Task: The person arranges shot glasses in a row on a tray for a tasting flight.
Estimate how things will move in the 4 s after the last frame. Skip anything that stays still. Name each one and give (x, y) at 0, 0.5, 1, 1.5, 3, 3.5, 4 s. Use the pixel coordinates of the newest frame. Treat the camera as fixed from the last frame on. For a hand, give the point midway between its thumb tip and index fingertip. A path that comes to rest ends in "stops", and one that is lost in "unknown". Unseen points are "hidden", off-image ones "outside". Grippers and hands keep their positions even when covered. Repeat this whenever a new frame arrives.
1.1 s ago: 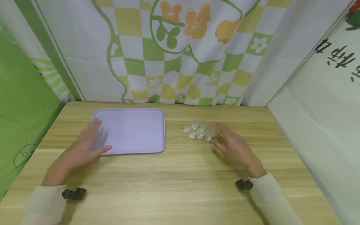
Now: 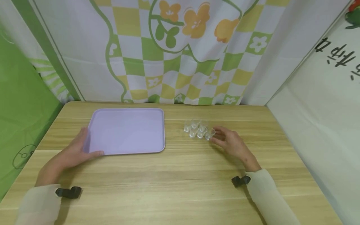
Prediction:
clear shot glass: (209, 134) (210, 134) (210, 134) (210, 135) (186, 133) (165, 132) (145, 135)
right hand: (214, 134) (213, 135) (212, 134) (213, 135) (187, 132) (167, 134) (149, 138)

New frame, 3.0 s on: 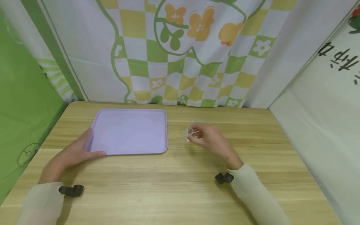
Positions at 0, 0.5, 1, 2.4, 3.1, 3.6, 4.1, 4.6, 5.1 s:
clear shot glass: (189, 134) (168, 133) (148, 135) (107, 128) (103, 128) stops
right hand: (190, 134) (170, 135) (152, 138) (110, 128) (106, 127) (105, 128) (104, 127) (110, 125) (124, 123)

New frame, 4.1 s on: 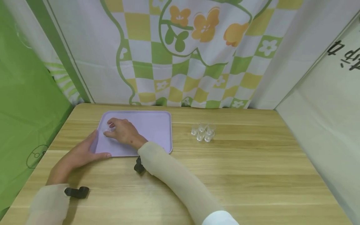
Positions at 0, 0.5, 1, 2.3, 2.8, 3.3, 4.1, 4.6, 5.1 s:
right hand: (109, 129) (115, 127) (129, 125) (198, 125) (217, 127) (219, 128) (215, 127) stops

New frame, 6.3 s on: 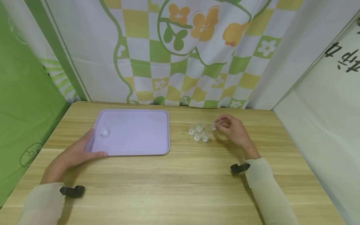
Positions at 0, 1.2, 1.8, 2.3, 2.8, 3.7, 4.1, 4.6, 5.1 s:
clear shot glass: (215, 124) (203, 120) (188, 121) (173, 125) (156, 127) (123, 129) (117, 131) (114, 129) (113, 130)
right hand: (218, 123) (205, 119) (190, 121) (175, 124) (158, 127) (128, 130) (121, 130) (117, 129) (117, 128)

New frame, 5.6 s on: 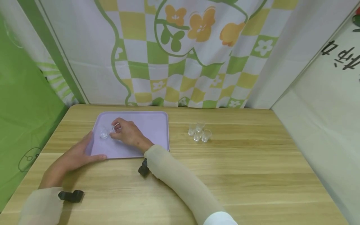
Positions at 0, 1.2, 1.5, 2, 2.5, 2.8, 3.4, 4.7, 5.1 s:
right hand: (115, 130) (130, 128) (139, 129) (162, 127) (186, 122) (197, 123) (210, 128) (209, 134) (210, 135)

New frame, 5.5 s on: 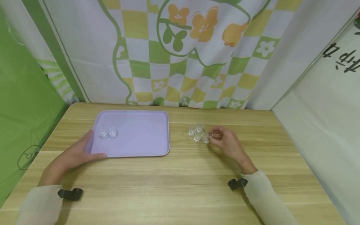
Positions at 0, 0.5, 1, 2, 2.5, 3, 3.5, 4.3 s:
clear shot glass: (208, 137) (210, 134) (208, 132) (195, 129) (184, 128) (175, 127) (163, 128) (141, 129)
right hand: (211, 135) (213, 132) (212, 130) (197, 129) (187, 126) (177, 127) (165, 127) (144, 129)

